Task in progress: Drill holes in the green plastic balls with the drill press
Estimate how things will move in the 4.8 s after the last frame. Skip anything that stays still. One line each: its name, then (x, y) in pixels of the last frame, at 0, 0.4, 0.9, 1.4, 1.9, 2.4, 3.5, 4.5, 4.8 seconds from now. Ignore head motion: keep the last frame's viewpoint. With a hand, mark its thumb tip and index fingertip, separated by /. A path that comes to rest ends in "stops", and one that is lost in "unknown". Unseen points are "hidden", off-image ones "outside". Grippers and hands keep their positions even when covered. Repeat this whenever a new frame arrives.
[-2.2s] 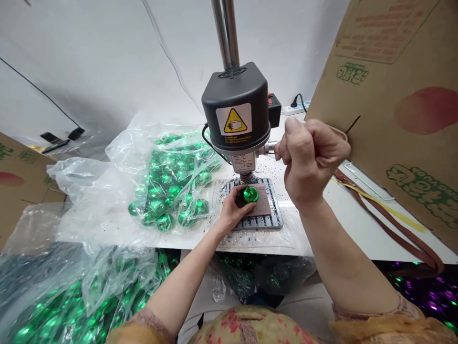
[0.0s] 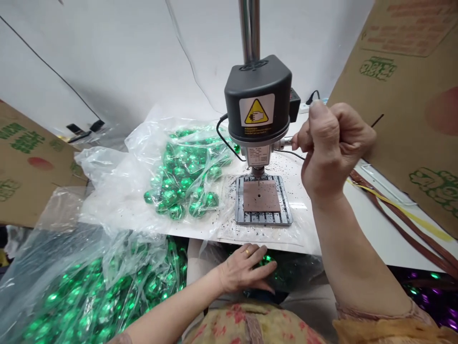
shiny green plastic ball: (215, 173) (217, 170) (220, 167) (251, 183) (249, 182) (258, 184) stops
drill press feed lever: (298, 141) (297, 141) (298, 142) (305, 139) (306, 141) (308, 140) (303, 142) (297, 151) (297, 152)
left hand: (269, 284)/(275, 270) (215, 177)/(220, 172) (224, 171)/(229, 166) (247, 180)/(247, 176) (248, 185)/(243, 176) (255, 188)/(245, 180) (265, 198)/(256, 183) stops
right hand: (313, 104)/(319, 146) (310, 110)/(315, 148) (313, 112)/(319, 153) (314, 113)/(316, 155) (315, 115)/(315, 157) (313, 118)/(318, 157) (310, 121)/(311, 162) (300, 157)/(314, 184) (298, 164)/(312, 188)

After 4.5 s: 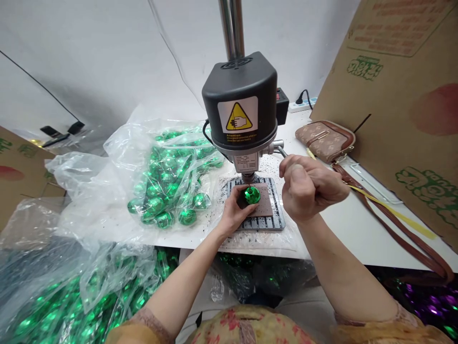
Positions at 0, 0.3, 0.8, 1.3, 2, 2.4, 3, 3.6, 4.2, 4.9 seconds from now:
shiny green plastic ball: (252, 195) (251, 196) (259, 254) hidden hidden hidden hidden hidden hidden hidden
shiny green plastic ball: hidden hidden hidden hidden (219, 162) (220, 163) (240, 189) (251, 196) stops
drill press feed lever: (288, 160) (288, 160) (289, 147) (287, 146) (286, 146) (287, 144) (295, 149) (296, 148) (290, 154) (286, 159)
left hand: (260, 203)/(249, 188) (259, 203)/(248, 188) (262, 267)/(267, 250) (227, 206)/(234, 200) (221, 169)/(220, 160) (225, 165)/(225, 158) (238, 189)/(238, 180) (254, 201)/(248, 187) stops
right hand: (291, 167)/(306, 194) (289, 174)/(305, 198) (298, 95)/(310, 144) (300, 107)/(308, 152) (301, 110)/(309, 156) (299, 113)/(310, 159) (304, 114)/(305, 160) (302, 105)/(308, 156) (300, 146)/(306, 182) (293, 169)/(309, 193)

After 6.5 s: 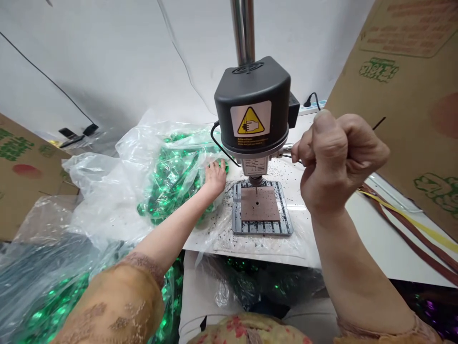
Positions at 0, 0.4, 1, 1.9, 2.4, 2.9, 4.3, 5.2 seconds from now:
shiny green plastic ball: (223, 168) (224, 167) (237, 186) (255, 195) (259, 198) (258, 198) (270, 266) hidden
drill press feed lever: (300, 152) (302, 151) (309, 153) (311, 155) (309, 149) (305, 159) (305, 148) (304, 152)
left hand: (225, 173)/(224, 164) (226, 173)/(230, 165) (240, 184)/(240, 177) (258, 199)/(253, 187) (265, 205)/(258, 189) (265, 205)/(257, 190) (280, 278)/(273, 253) (225, 183)/(227, 172)
right hand: (318, 117)/(324, 165) (320, 119)/(322, 167) (322, 121)/(320, 167) (323, 117)/(319, 167) (319, 104)/(321, 155) (317, 150)/(317, 185) (320, 100)/(327, 151) (319, 111)/(324, 159)

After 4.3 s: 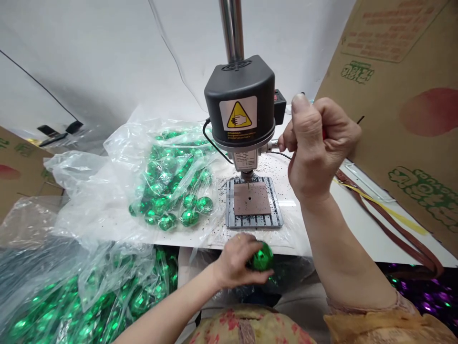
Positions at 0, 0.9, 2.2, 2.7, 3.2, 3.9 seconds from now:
shiny green plastic ball: hidden (214, 173) (244, 189) (247, 188) (250, 193) (251, 194)
left hand: (270, 267)/(264, 244) (218, 180)/(220, 169) (248, 194)/(239, 182) (249, 195)/(243, 181) (255, 202)/(247, 187) (256, 201)/(247, 187)
right hand: (298, 97)/(307, 144) (298, 107)/(305, 151) (299, 111)/(302, 155) (298, 111)/(303, 156) (298, 109)/(304, 156) (298, 138)/(300, 175)

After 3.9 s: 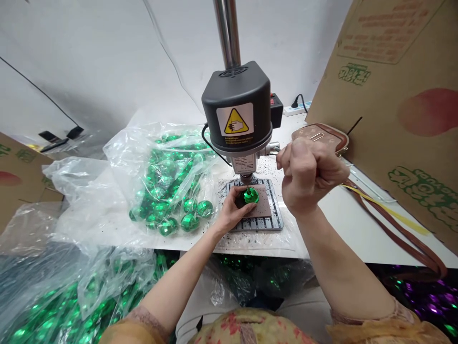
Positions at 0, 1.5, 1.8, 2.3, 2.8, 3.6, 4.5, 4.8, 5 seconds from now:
shiny green plastic ball: (250, 197) (267, 271) hidden hidden hidden hidden hidden hidden hidden
shiny green plastic ball: hidden hidden hidden hidden hidden (229, 176) (222, 189) (224, 203) (225, 200)
clear plastic bag of green balls: (160, 178) (160, 178) (160, 178) (167, 177) (175, 174) stops
left hand: (256, 203)/(247, 190) (266, 289)/(282, 293) (228, 247)/(227, 239) (158, 186)/(155, 187) (150, 185)/(142, 188) (213, 203)/(211, 186) (212, 181)/(222, 175) (215, 194)/(224, 187) (216, 192)/(223, 184)
right hand: (295, 142)/(298, 178) (291, 111)/(301, 151) (292, 113)/(300, 154) (292, 114)/(297, 156) (293, 115)/(296, 158) (297, 115)/(297, 157) (293, 124)/(297, 162) stops

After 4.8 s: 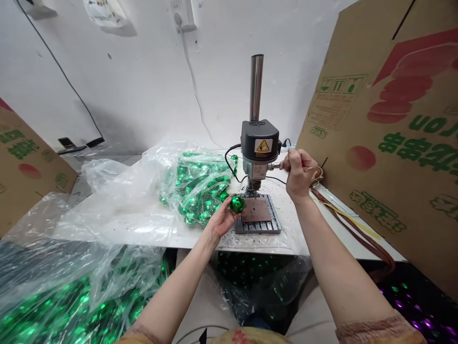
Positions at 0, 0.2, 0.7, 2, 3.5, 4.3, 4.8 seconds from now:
shiny green plastic ball: (237, 204) (238, 202) (249, 197) (255, 203) (255, 203) (257, 267) hidden
left hand: (232, 195)/(236, 193) (233, 194)/(236, 191) (251, 200)/(246, 191) (259, 210)/(254, 197) (260, 210)/(254, 197) (255, 276)/(267, 270) (227, 202)/(235, 196)
right hand: (289, 148)/(291, 168) (289, 148)/(291, 168) (290, 148)/(292, 169) (288, 145)/(291, 166) (284, 174)/(294, 188) (290, 146)/(293, 163) (290, 147)/(292, 165)

